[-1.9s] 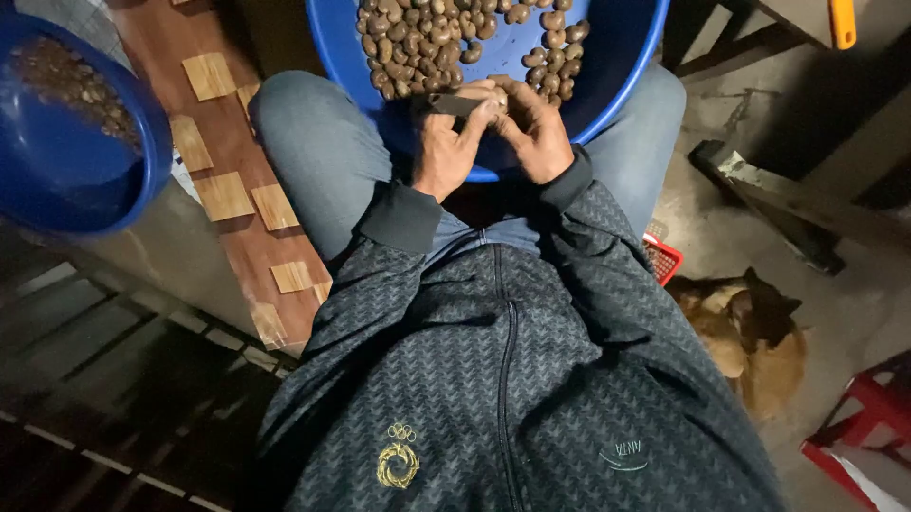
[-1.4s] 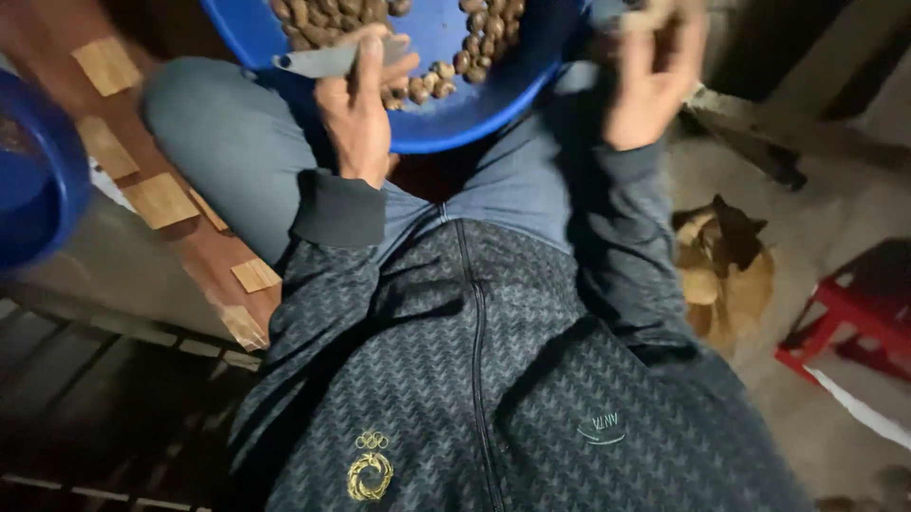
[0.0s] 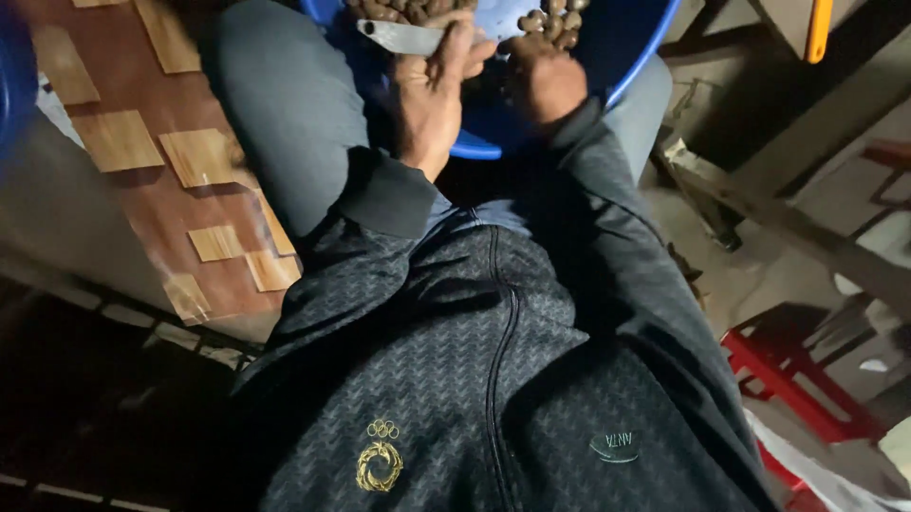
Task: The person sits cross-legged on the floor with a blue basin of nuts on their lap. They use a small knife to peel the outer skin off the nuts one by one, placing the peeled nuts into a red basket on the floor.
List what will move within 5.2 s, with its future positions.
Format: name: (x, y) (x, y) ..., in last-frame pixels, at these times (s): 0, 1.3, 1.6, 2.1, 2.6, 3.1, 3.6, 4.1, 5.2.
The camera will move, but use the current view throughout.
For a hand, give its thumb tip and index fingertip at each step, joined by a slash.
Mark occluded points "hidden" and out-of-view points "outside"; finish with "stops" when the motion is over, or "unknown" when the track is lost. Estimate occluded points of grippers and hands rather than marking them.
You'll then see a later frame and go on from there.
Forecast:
small metal knife: (413, 38) (451, 53) (454, 55) (457, 57) (453, 55) (452, 55) (460, 60) (466, 62) (453, 55)
left hand: (463, 40)/(474, 22) (493, 47)/(501, 29) (493, 51)/(499, 31) (502, 55)/(510, 35) (499, 52)/(510, 38) (497, 53)/(500, 35) (506, 60)/(512, 42) (512, 63)/(520, 50) (499, 53)/(509, 39)

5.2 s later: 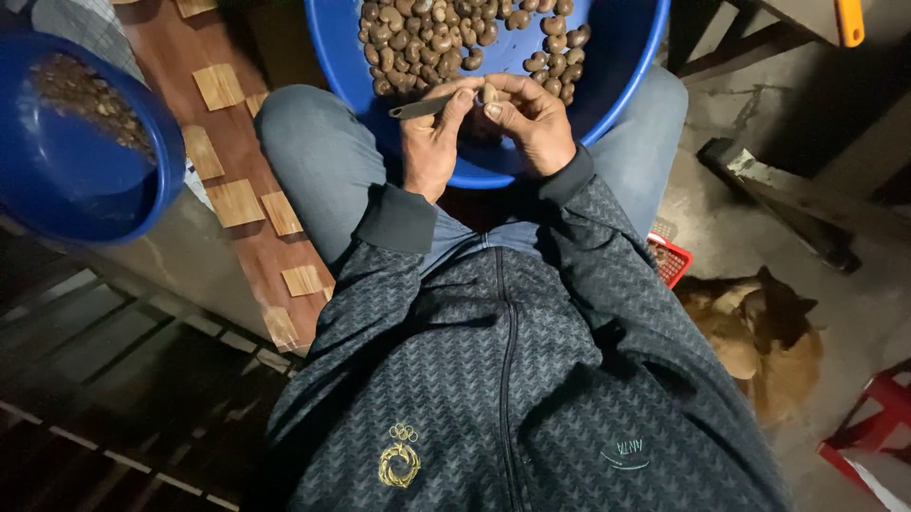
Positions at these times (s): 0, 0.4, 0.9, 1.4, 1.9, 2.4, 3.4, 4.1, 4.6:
small metal knife: (428, 107) (433, 108) (443, 110) (442, 106) (447, 110) (426, 96) stops
cashew nut: (487, 95) (489, 94) (493, 103) (488, 103) (492, 106) (626, 101) hidden hidden hidden
left hand: (467, 99)/(476, 85) (476, 103)/(485, 91) (480, 107)/(485, 96) (475, 102)/(481, 91) (481, 109)/(487, 102) (461, 90)/(472, 83) (455, 94)/(467, 74) (443, 87)/(454, 70) (455, 89)/(465, 69)
right hand: (493, 111)/(490, 81) (491, 108)/(489, 80) (483, 112)/(490, 84) (486, 119)/(489, 85) (484, 120)/(493, 70) (611, 114)/(639, 80) (700, 130)/(720, 110) (523, 62)/(518, 37) (499, 85)/(491, 78)

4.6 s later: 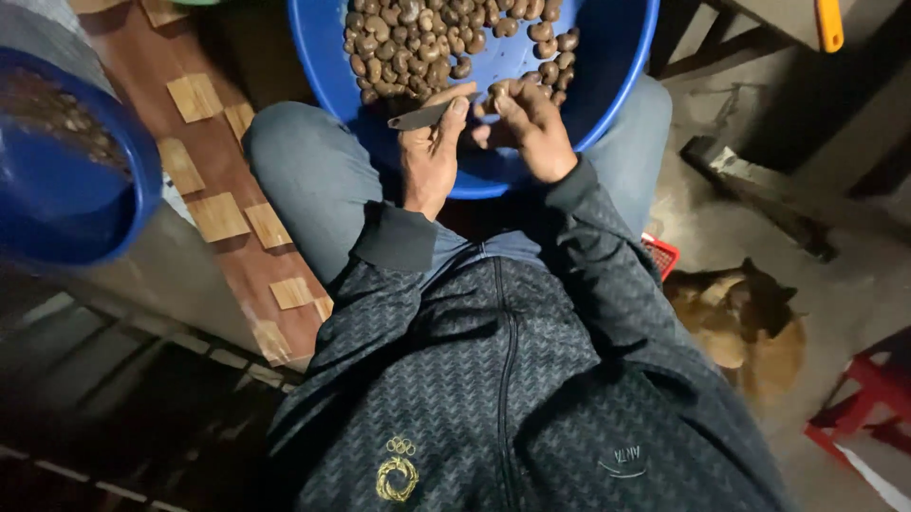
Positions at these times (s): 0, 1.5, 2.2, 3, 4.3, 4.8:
small metal knife: (426, 115) (455, 124) (450, 124) stops
cashew nut: (500, 92) (497, 118) (499, 121) (497, 117) (505, 113) (506, 112)
left hand: (461, 109)/(470, 90) (484, 118)/(496, 107) (479, 119)/(493, 106) (476, 121)/(487, 108) (487, 130)/(496, 115) (485, 127)/(493, 110)
right hand: (502, 103)/(493, 95) (492, 123)/(495, 103) (494, 124)/(493, 110) (502, 122)/(492, 91) (510, 125)/(499, 90) (517, 120)/(496, 99)

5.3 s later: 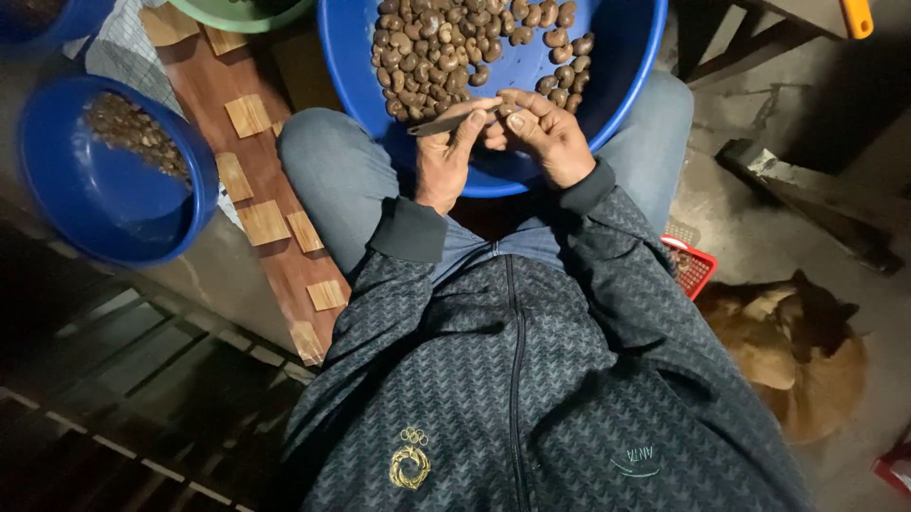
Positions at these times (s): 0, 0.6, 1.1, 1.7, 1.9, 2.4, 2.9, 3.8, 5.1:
left hand: (479, 119)/(491, 103) (488, 128)/(494, 113) (493, 131)/(496, 117) (492, 126)/(495, 113) stops
right hand: (515, 121)/(501, 95) (501, 127)/(506, 90) (503, 129)/(503, 98) (500, 132)/(503, 101) (500, 134)/(502, 99) (500, 131)/(497, 103) (513, 120)/(493, 113) (518, 114)/(504, 104) (521, 112)/(506, 104)

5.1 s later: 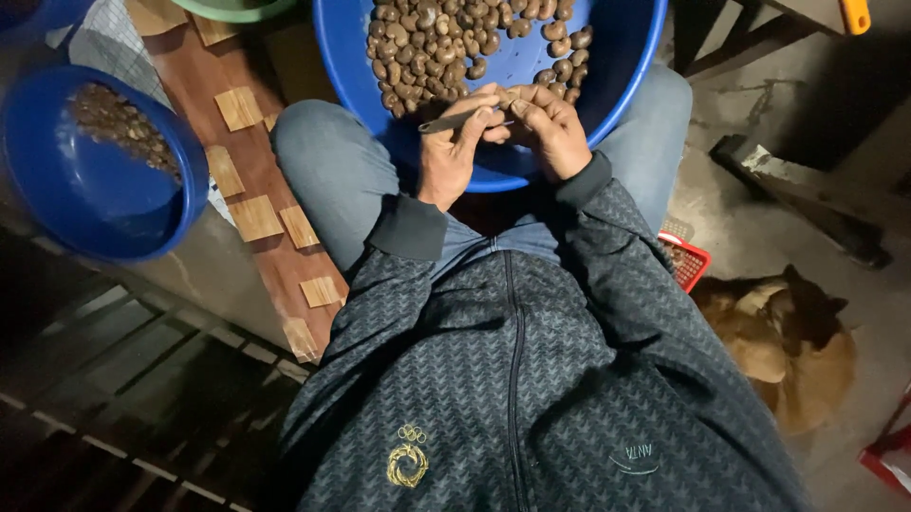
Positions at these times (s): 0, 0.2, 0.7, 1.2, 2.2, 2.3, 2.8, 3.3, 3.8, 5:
cashew nut: (510, 102) (509, 101) (509, 101) (505, 100) (497, 106) (498, 107) (494, 110) stops
right hand: (519, 107)/(504, 99) (521, 108)/(505, 98) (522, 103)/(506, 99) (519, 104)/(503, 101) (513, 112)/(497, 107) (514, 110)/(500, 102) (510, 116)/(499, 110) (507, 116)/(497, 108) (504, 118)/(495, 110) (499, 120)/(494, 100)

